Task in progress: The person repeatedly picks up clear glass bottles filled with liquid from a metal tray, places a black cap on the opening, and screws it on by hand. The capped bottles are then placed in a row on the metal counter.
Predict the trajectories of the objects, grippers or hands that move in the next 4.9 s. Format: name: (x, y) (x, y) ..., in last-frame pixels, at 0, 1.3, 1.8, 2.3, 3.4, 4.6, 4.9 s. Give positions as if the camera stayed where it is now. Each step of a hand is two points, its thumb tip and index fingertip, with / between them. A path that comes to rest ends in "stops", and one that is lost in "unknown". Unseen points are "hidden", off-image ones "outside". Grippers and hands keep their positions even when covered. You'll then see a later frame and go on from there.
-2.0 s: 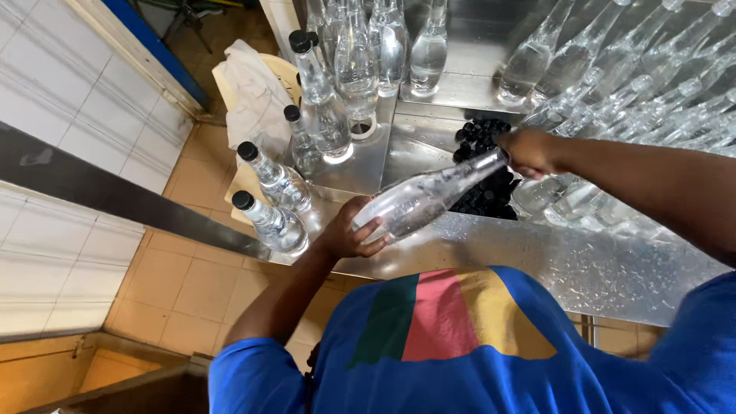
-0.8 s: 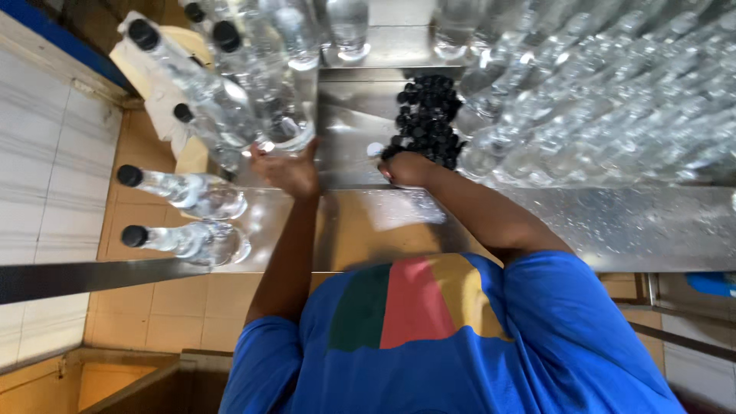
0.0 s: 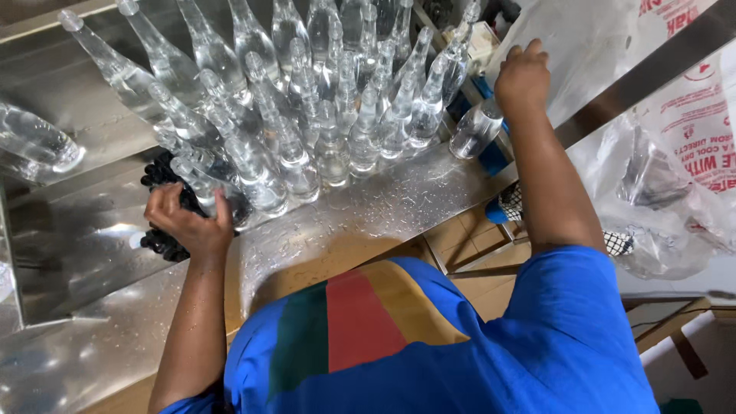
clear glass bottle: (477, 129) (85, 305) (69, 330) outside outside stops
black bottle cap: hidden (122, 223) outside outside outside stops
left hand: (210, 192)/(175, 190) (20, 345)/(55, 332) outside/(48, 344) outside (155, 235)/(149, 227) (281, 187)/(281, 182) (267, 193)/(270, 189)
right hand: (504, 54)/(518, 50) (151, 222)/(143, 220) (100, 253)/(120, 237) outside (303, 216)/(301, 211) (456, 13)/(463, 5) (491, 7)/outside

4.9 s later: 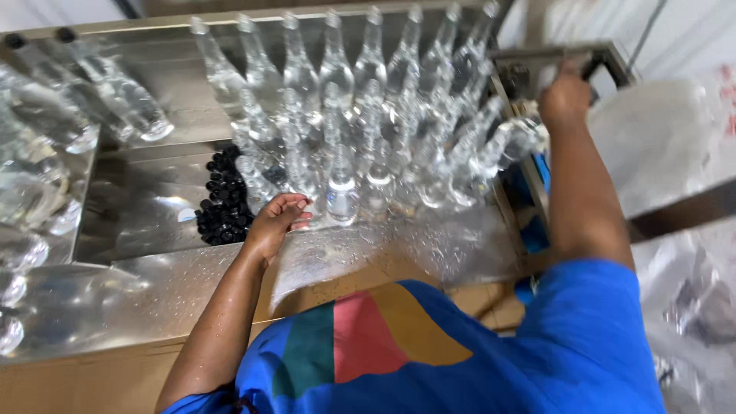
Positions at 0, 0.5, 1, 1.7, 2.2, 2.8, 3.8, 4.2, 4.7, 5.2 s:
clear glass bottle: (512, 140) (369, 150) (138, 280) (34, 334) outside outside outside stops
black bottle cap: hidden hidden (168, 226) (33, 259) outside outside stops
black bottle cap: hidden hidden hidden hidden hidden hidden (281, 245) (304, 240) (292, 232) hidden
left hand: (303, 206)/(306, 203) (261, 197)/(299, 199) (122, 294)/(125, 278) (44, 346)/(54, 330) (82, 354)/outside (68, 299)/(11, 319) (198, 218)/(181, 217) (193, 215)/(184, 224) (198, 211)/(195, 210) (188, 229)/(185, 227)
right hand: (561, 94)/(565, 71) (483, 100)/(470, 86) (243, 211)/(240, 196) (170, 244)/(187, 240) (73, 249)/(96, 248) (107, 235)/(117, 230) (308, 250)/(315, 246) (334, 248)/(338, 246) (324, 244)/(314, 236) (237, 164)/(247, 154)

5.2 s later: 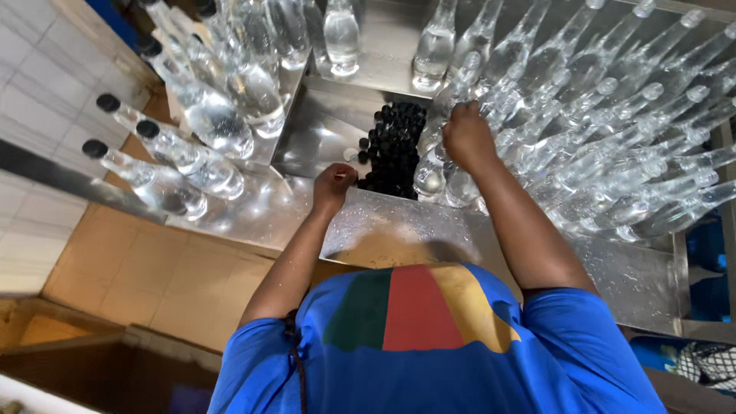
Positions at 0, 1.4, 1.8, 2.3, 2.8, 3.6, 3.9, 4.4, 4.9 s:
clear glass bottle: (435, 170) (323, 223) (300, 222) (268, 201) (253, 180) (242, 177) stops
clear glass bottle: hidden hidden hidden hidden hidden (439, 129) (439, 134) (377, 187) (343, 191)
black bottle cap: hidden hidden hidden hidden (218, 144) (199, 141) stops
left hand: (365, 170)/(361, 167) (286, 226)/(294, 221) (260, 219)/(278, 222) (285, 233)/(255, 212) (294, 197)/(232, 184) (301, 190)/(280, 191) (341, 173)/(327, 173) (326, 177)/(327, 174) (308, 187)/(287, 180)
right hand: (443, 126)/(453, 119) (390, 180)/(390, 177) (378, 173)/(384, 166) (324, 144)/(343, 163) (302, 157)/(311, 149) (453, 99)/(460, 87) (454, 115)/(450, 93) (446, 130)/(431, 131) (419, 143)/(410, 161)

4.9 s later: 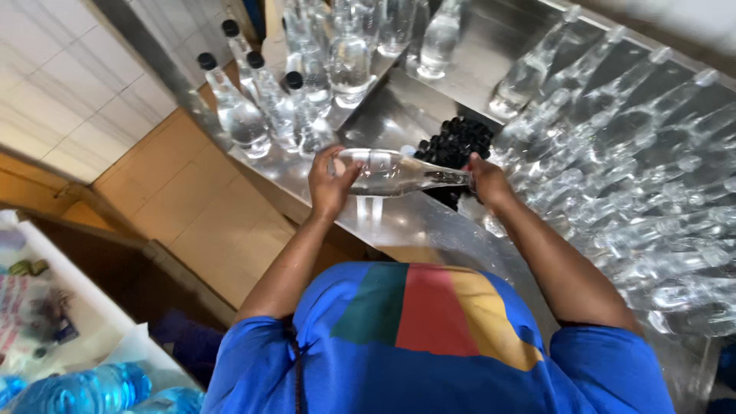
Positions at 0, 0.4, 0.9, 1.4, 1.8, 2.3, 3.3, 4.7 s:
clear glass bottle: (393, 173) (368, 179) (277, 171) (259, 151) (254, 146) stops
clear glass bottle: hidden hidden hidden hidden hidden (508, 139) (397, 187) (363, 192)
black bottle cap: (471, 178) (446, 177) (336, 142) (231, 109) (229, 98) stops
left hand: (362, 161)/(344, 149) (343, 176)/(327, 160) (279, 213)/(254, 192) (296, 178)/(248, 158) (283, 191)/(244, 182) (356, 204)/(337, 183) (342, 162)/(361, 162) (325, 167)/(331, 181)
right hand: (477, 156)/(461, 171) (449, 172)/(451, 191) (375, 130)/(381, 149) (361, 115)/(354, 114) (423, 195)/(409, 195) (539, 110)/(542, 108) (486, 154)/(468, 146) (444, 170)/(447, 165)

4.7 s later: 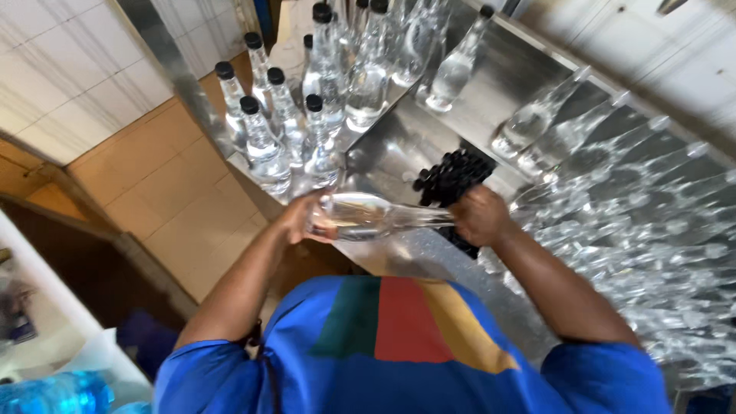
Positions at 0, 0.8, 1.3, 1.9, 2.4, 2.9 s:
clear glass bottle: (366, 216) (331, 199) (296, 189) stops
clear glass bottle: (529, 121) (529, 121) (529, 121) (529, 121) (531, 127) (431, 210)
black bottle cap: hidden hidden hidden (563, 94) (538, 156) (514, 218)
left hand: (330, 185)/(332, 198) (336, 235)/(299, 198) (321, 218)/(278, 188) (356, 248)/(348, 245) (398, 191)/(396, 184) (398, 179)/(394, 182)
right hand: (448, 205)/(449, 200) (396, 152)/(408, 175) (386, 153)/(398, 161) (549, 83)/(555, 93) (550, 89)/(557, 82) (523, 202)/(513, 198)

